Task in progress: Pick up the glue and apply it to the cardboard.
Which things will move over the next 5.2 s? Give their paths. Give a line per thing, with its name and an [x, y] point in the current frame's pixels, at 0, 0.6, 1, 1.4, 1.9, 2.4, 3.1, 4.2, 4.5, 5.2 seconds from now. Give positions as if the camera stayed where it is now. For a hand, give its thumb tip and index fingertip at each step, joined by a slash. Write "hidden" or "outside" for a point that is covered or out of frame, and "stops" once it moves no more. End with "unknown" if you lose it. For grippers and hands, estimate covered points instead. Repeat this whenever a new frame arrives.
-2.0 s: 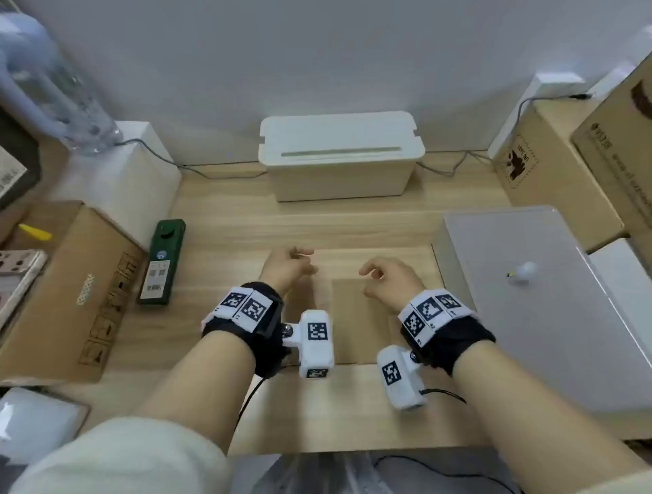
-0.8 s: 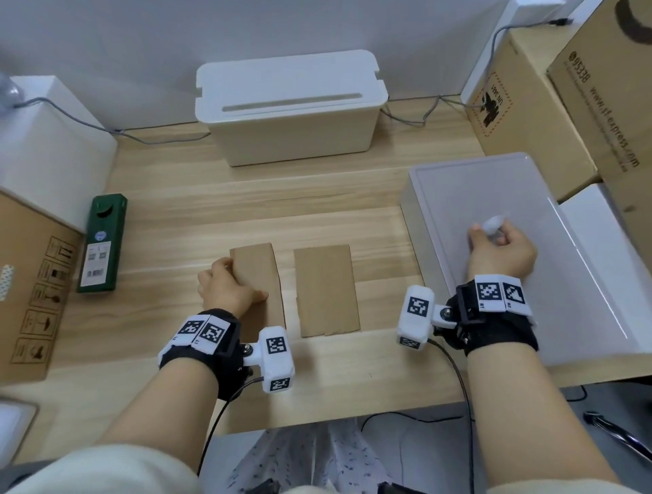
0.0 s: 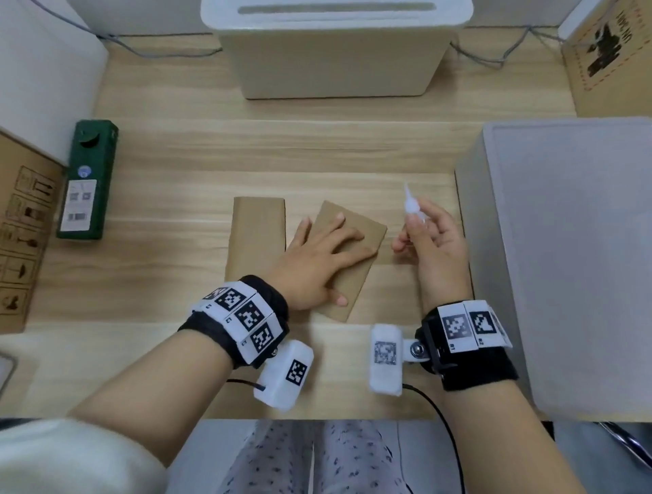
small white glue bottle: [414, 208] [391, 217] [366, 206] [363, 211] [361, 213] [359, 216] [356, 218] [357, 222] [358, 238] [358, 229]
wide brown cardboard piece: [341, 260] [296, 247] stops
left hand: [343, 298]/[373, 247] [324, 272]/[321, 244] [326, 273]/[320, 216] stops
right hand: [408, 212]/[413, 201] [391, 205]/[387, 210] [356, 195]/[360, 205] [352, 204]/[359, 209] [349, 207]/[355, 212] [347, 212]/[352, 215] [338, 215]/[345, 221] [337, 219]/[347, 225] [339, 235]/[346, 241] [342, 225]/[348, 229]

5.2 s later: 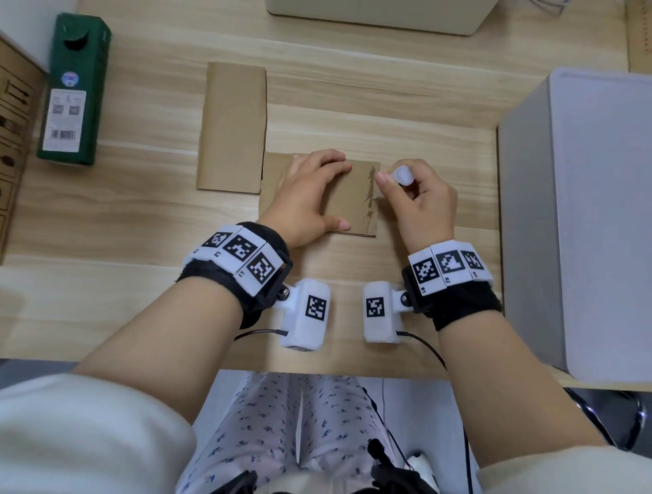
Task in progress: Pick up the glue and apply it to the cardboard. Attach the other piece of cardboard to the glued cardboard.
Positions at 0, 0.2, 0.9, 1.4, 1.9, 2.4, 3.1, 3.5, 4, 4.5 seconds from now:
small white glue bottle: [399, 177] [397, 184] [397, 174] [397, 195] [416, 173] [234, 126] [142, 158] [151, 157] stops
narrow brown cardboard piece: [233, 127] [233, 127] [233, 127] [233, 127] [233, 127] [233, 127] [233, 127] [229, 131] [196, 123] [323, 53]
left hand: [352, 225]/[350, 162] [353, 225]/[350, 161] [352, 225]/[349, 161] [352, 224]/[349, 161] [346, 212]/[344, 154] [246, 152]/[252, 120] [166, 168]/[124, 133] [168, 169]/[154, 146] [182, 208]/[176, 189] [250, 177]/[246, 182]
right hand: [380, 171]/[386, 177] [376, 178]/[389, 188] [375, 169]/[385, 178] [375, 191]/[381, 200] [414, 156]/[414, 171] [251, 114]/[230, 124] [229, 109]/[254, 93] [227, 116]/[259, 97] [218, 141]/[248, 126] [328, 126]/[333, 126]

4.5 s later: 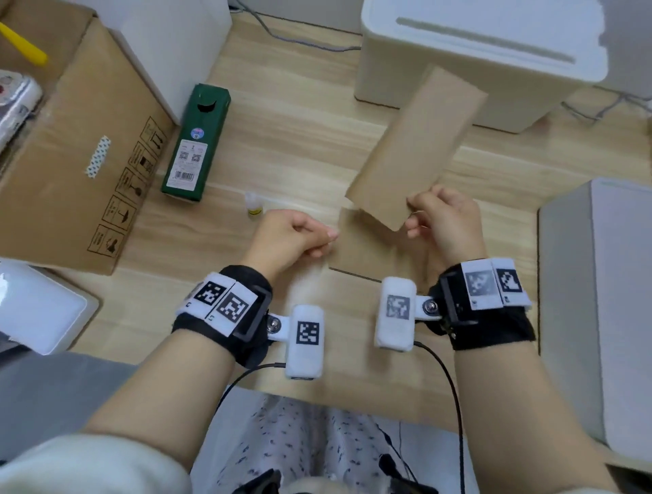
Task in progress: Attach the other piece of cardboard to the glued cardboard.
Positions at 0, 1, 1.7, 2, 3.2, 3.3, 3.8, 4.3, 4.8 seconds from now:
narrow brown cardboard piece: [416, 149] [488, 222] [476, 219] stops
left hand: [336, 232]/[333, 235] [412, 273]/[413, 220] stops
right hand: [408, 201]/[417, 204] [445, 253]/[442, 272] [441, 257]/[438, 276] [442, 256]/[439, 277] [441, 257]/[438, 278] [441, 257]/[438, 278] [442, 256]/[437, 275] [441, 256]/[436, 276] [439, 255]/[438, 270]

